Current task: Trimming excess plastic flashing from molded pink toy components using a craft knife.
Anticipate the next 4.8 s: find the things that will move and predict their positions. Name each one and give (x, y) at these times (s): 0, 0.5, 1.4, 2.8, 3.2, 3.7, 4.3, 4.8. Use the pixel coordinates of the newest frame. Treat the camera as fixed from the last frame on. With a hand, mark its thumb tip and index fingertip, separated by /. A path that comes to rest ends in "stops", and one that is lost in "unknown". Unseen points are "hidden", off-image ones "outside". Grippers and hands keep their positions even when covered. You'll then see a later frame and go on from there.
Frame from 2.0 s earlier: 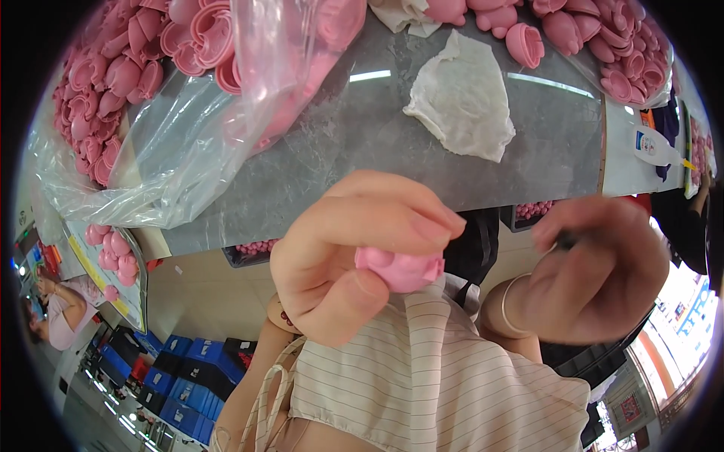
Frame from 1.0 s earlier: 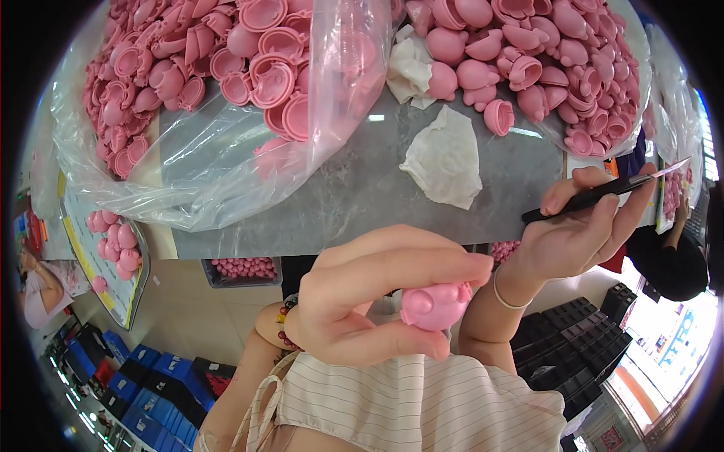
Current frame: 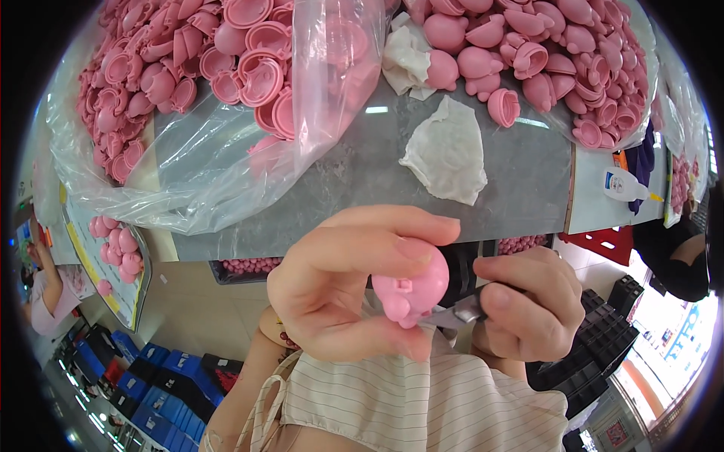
pink molded plastic toy part: (411, 282) (409, 278) (401, 278) (407, 281) (404, 287) (408, 289) (398, 286) (400, 296)
left hand: (422, 361)/(406, 252) (424, 353)/(411, 255) (425, 344)/(404, 258) (423, 344)/(411, 253) (421, 364)/(417, 246) (418, 359)/(418, 249) (407, 368)/(415, 249) (419, 357)/(425, 260)
right hand: (493, 298)/(498, 285) (465, 300)/(474, 298) (460, 306)/(468, 292) (463, 301)/(472, 293) (471, 295)/(482, 288) (489, 303)/(498, 280) (489, 317)/(495, 276) (494, 318)/(498, 278)

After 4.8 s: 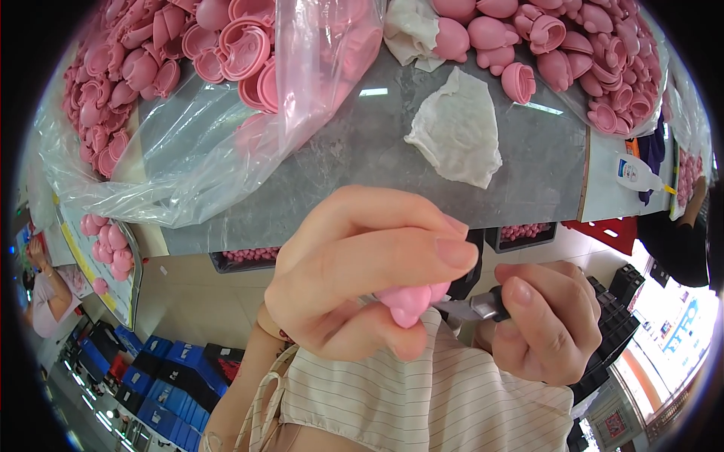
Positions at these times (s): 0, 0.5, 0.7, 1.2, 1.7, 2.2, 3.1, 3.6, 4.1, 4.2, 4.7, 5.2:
pink molded plastic toy part: (412, 297) (415, 293) (418, 294) (396, 302) (404, 287) (398, 293) (407, 276) (406, 278) (403, 283) (407, 283) (408, 281) (415, 285)
left hand: (432, 365)/(443, 255) (428, 359)/(447, 251) (409, 374)/(451, 248) (324, 394)/(442, 266) (369, 383)/(438, 249) (373, 387)/(428, 253) (417, 344)/(442, 268) (414, 345)/(436, 271) (417, 349)/(441, 284) (418, 354)/(443, 286) (413, 347)/(435, 266) (424, 356)/(414, 250)
right hand: (512, 316)/(520, 273) (511, 315)/(518, 273) (510, 318)/(518, 277) (492, 298)/(501, 283) (507, 304)/(512, 278) (503, 312)/(507, 277) (509, 313)/(516, 272) (510, 312)/(516, 270) (508, 315)/(516, 276) (509, 318)/(516, 280) (506, 313)/(510, 272) (505, 302)/(515, 273)

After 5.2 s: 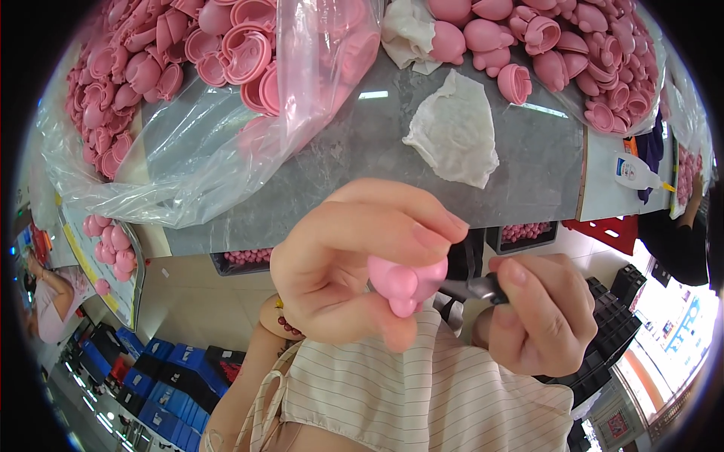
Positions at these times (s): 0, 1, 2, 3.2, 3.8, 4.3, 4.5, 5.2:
pink molded plastic toy part: (407, 278) (399, 267) (408, 277) (404, 270) (403, 271) (401, 271) (400, 272) (404, 260)
black-handled craft knife: (491, 288) (474, 298) (481, 302) (474, 298) (478, 298) (475, 301) (472, 304) (473, 295)
left hand: (418, 346)/(405, 244) (417, 346)/(387, 253) (418, 358)/(416, 254) (416, 322)/(411, 237) (410, 327)/(409, 243) (413, 327)/(407, 243) (412, 329)/(404, 241) (417, 325)/(400, 249)
right hand: (498, 297)/(506, 267) (495, 306)/(496, 271) (501, 308)/(501, 278) (502, 300)/(491, 284) (496, 305)/(498, 272) (481, 302)/(487, 288) (497, 299)/(485, 290) (473, 288)/(483, 276)

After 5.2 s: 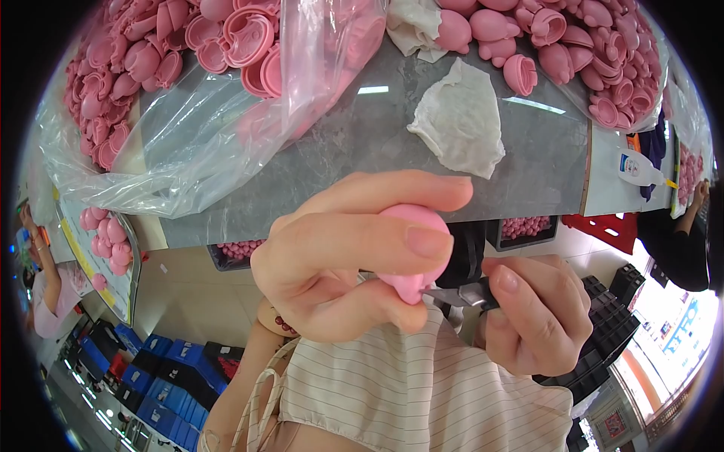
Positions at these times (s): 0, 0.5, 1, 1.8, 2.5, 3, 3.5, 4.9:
pink molded plastic toy part: (412, 254) (410, 255) (405, 257) (403, 249) (409, 261) (409, 277) (413, 273) (415, 278)
left hand: (423, 326)/(408, 242) (424, 325)/(409, 245) (419, 313)/(405, 235) (417, 317)/(407, 225) (409, 311)/(423, 233) (411, 296)/(440, 251) (403, 302)/(431, 237) (390, 325)/(427, 253)
right hand: (481, 285)/(494, 272) (478, 296)/(488, 279) (506, 290)/(497, 279) (494, 289)/(499, 271) (484, 284)/(497, 273) (511, 307)/(519, 265) (501, 307)/(512, 270) (477, 290)/(491, 280)

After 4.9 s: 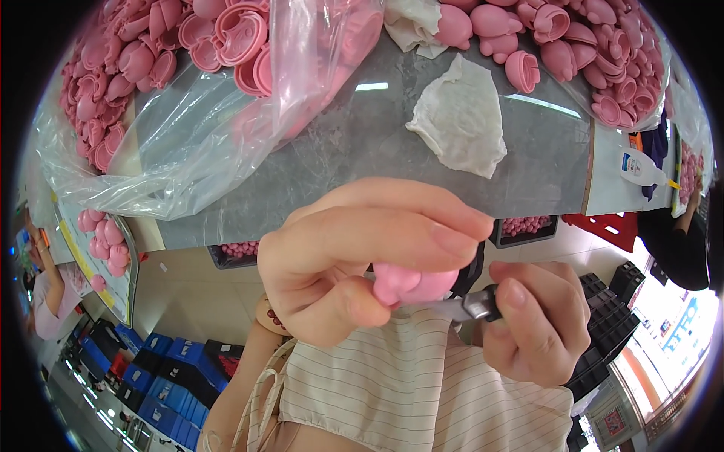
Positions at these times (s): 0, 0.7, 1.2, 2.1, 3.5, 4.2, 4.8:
pink molded plastic toy part: (414, 282) (406, 295) (416, 288) (402, 309) (394, 311) (395, 309) (397, 274)
black-handled craft knife: (485, 303) (475, 315) (472, 311) (458, 329) (454, 332) (454, 330) (563, 273)
left hand: (389, 330)/(427, 257) (371, 307)/(433, 277) (395, 319)/(446, 270) (426, 369)/(444, 302) (424, 364)/(439, 300) (417, 374)/(436, 301) (423, 319)/(434, 245)
right hand: (478, 292)/(493, 283) (494, 311)/(506, 288) (476, 299)/(485, 293) (487, 312)/(482, 308) (481, 305)/(473, 299) (486, 308)/(478, 304) (543, 275)/(576, 241)

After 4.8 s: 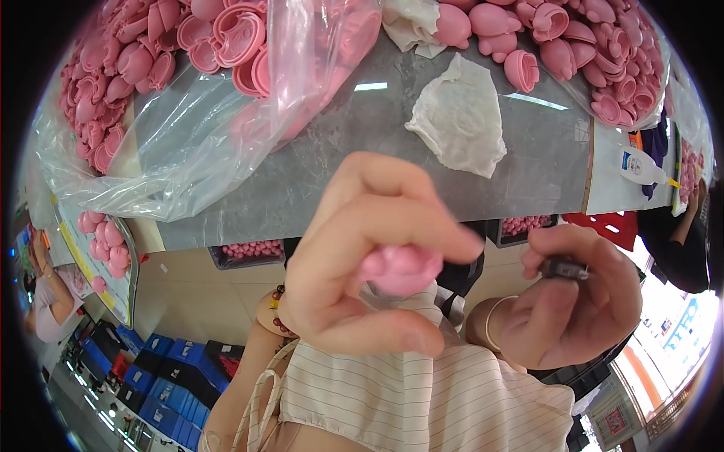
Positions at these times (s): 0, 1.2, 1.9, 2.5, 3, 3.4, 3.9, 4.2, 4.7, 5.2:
pink molded plastic toy part: (400, 269) (440, 288) (436, 277) (435, 267) (437, 268) stops
black-handled craft knife: (562, 270) (487, 314) (487, 303) (491, 293) (487, 298) (491, 301) (500, 284) (498, 291) (502, 282) (497, 287)
left hand: (426, 314)/(437, 242) (441, 356)/(444, 260) (446, 337)/(435, 267) (446, 331)/(433, 253) (441, 334)/(435, 250) (439, 339)/(429, 246) (433, 345)/(434, 252) (437, 342)/(435, 253) (438, 341)/(435, 248) (442, 338)/(443, 263)
right hand: (543, 273)/(575, 239) (477, 315)/(525, 306) (470, 305)/(520, 297) (471, 295)/(522, 286) (471, 299)/(521, 288) (477, 300)/(526, 291) (474, 301)/(526, 291) (476, 298)/(530, 289) (473, 291)/(524, 282) (475, 297)/(528, 285)

